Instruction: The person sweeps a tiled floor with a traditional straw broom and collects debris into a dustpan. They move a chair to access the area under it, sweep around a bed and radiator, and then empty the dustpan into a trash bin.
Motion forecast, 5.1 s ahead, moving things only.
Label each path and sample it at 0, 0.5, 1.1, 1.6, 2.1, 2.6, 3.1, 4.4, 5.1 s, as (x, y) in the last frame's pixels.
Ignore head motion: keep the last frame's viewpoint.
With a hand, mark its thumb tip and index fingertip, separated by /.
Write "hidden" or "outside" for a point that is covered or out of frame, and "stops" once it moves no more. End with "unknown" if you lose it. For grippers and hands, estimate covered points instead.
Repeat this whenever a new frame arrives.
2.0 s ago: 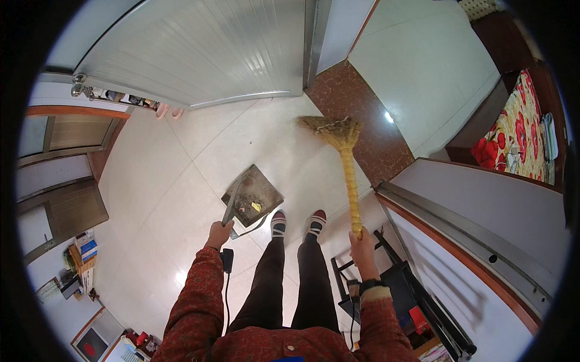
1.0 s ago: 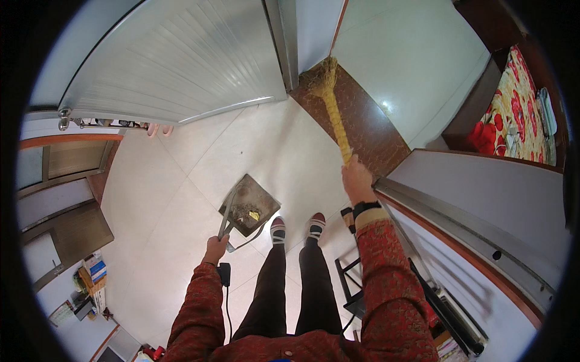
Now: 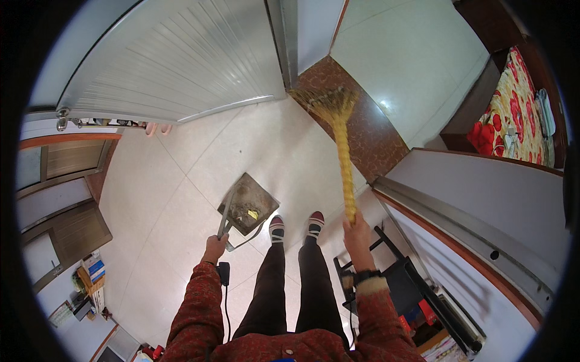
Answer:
straw broom with yellow handle: (343, 147) (343, 170) (406, 158) (373, 198) (349, 214) (381, 227) (411, 143) (478, 131) (482, 145)
left hand: (227, 235)/(221, 243) (226, 233)/(221, 241) (225, 231)/(220, 240) (227, 229)/(223, 238) (228, 230)/(221, 235) (214, 241)/(213, 246) (223, 191)/(224, 199) (405, 21)/(399, 23) (464, 59)/(459, 58)
right hand: (344, 219)/(353, 212) (368, 246)/(377, 231) (382, 215)/(392, 215) (356, 272)/(366, 258) (340, 280)/(346, 267) (374, 262)/(372, 261) (397, 176)/(393, 181) (473, 130)/(470, 131) (477, 139)/(475, 139)

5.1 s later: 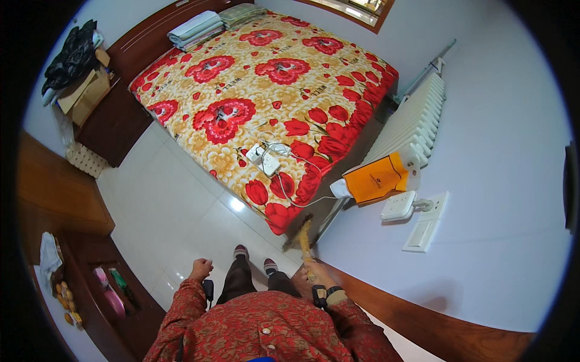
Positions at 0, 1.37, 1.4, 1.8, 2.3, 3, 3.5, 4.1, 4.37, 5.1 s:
straw broom with yellow handle: (305, 246) (307, 242) (311, 243) (340, 149) (353, 122) (351, 119) (370, 111) (368, 127) (373, 121) (375, 127)
left hand: (210, 261)/(211, 264) (236, 183)/(233, 187) (235, 184)/(231, 187) (223, 174)/(221, 179) (236, 146)/(230, 152) (251, 133)/(247, 142) (309, 112)/(306, 101) (321, 105)/(317, 94) (319, 105)/(316, 94) (346, 96)/(341, 85)
right hand: (305, 263)/(305, 263) (305, 328)/(319, 317) (307, 336)/(323, 322) (336, 274)/(359, 256) (334, 177)/(345, 172) (331, 173)/(341, 168) (349, 137)/(355, 137) (340, 144)/(339, 150) (348, 133)/(353, 141) (343, 136)/(350, 145)

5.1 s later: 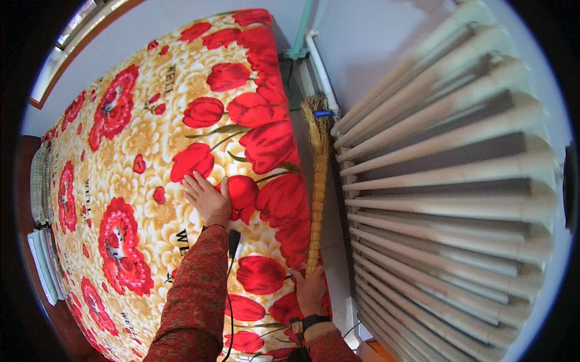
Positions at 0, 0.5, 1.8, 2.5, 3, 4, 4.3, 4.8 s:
straw broom with yellow handle: (320, 176) (307, 124) (315, 115) (318, 119) (314, 132) (293, 139) (303, 161) (318, 181)
right hand: (295, 272)/(317, 271) (316, 211)/(323, 212) (316, 174)/(317, 178) (322, 198)/(327, 198) (319, 189)/(323, 195) (305, 193)/(310, 200) (322, 228)/(329, 235) (333, 273)/(341, 275)

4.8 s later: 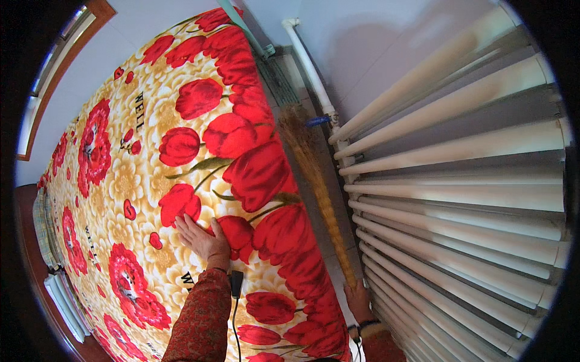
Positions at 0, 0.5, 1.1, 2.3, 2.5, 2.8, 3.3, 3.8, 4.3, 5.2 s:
straw broom with yellow handle: (321, 190) (304, 125) (308, 150) (306, 182) (319, 210) (336, 265) (348, 300) (333, 256) (338, 248) (325, 212)
right hand: (345, 287)/(354, 286) (320, 207)/(324, 210) (320, 218)/(326, 225) (326, 253)/(330, 235) (341, 285)/(344, 266) (353, 340)/(359, 322) outside (333, 329)/(349, 316) (327, 320)/(346, 308) (333, 257)/(335, 246)

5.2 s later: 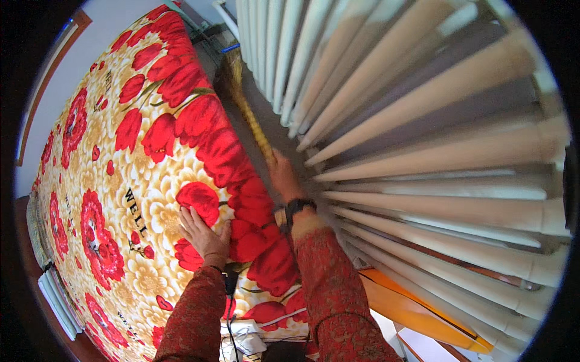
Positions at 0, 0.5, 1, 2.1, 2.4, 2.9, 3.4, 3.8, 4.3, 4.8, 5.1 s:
straw broom with yellow handle: (248, 113) (262, 146) (304, 232) (357, 295) (365, 321) (391, 330) (360, 307) (321, 239) (331, 268) (354, 311) (356, 307)
white power cord: (334, 277) (334, 277) (334, 277) (332, 344) (330, 313) (309, 297) (295, 309) (310, 322) (313, 328) (313, 319) (316, 314)
left hand: (226, 221)/(191, 208) (225, 221)/(191, 206) (226, 216)/(191, 205) (303, 343)/(302, 336) (318, 321)/(313, 313) (296, 315)/(295, 314) (270, 329)/(275, 326) (295, 340)/(298, 336) (300, 340)/(301, 336) (275, 329)/(276, 323) (273, 324)/(273, 321)
right hand: (269, 160)/(272, 152) (288, 196)/(289, 188) (333, 298)/(336, 290) outside outside outside (398, 350)/(405, 348) (343, 275)/(345, 277) (349, 309)/(352, 309) (368, 355)/(371, 359) (371, 343)/(373, 343)

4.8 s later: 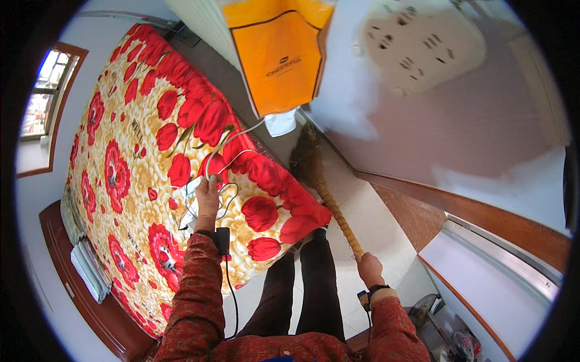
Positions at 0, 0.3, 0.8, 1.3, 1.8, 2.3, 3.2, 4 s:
straw broom with yellow handle: (324, 192) (313, 175) (329, 202) (319, 185) (347, 228) (350, 226) (366, 252) (412, 262)
white power cord: (224, 143) (229, 141) (233, 142) (236, 147) (239, 149) (267, 183) (278, 184) (278, 184)
left hand: (212, 176)/(218, 177) (213, 175)/(218, 178) (211, 177)/(215, 180) (216, 176)/(219, 184) (218, 181)/(220, 187) (234, 208)/(229, 203) (271, 250)/(265, 247) (325, 260)/(318, 256)
right hand: (357, 254)/(364, 263) (347, 226)/(355, 232) (349, 255)/(354, 265) (344, 232)/(351, 240) (371, 292)/(381, 297) (364, 272)/(364, 282) (384, 294)/(389, 298) (421, 297)/(425, 299)

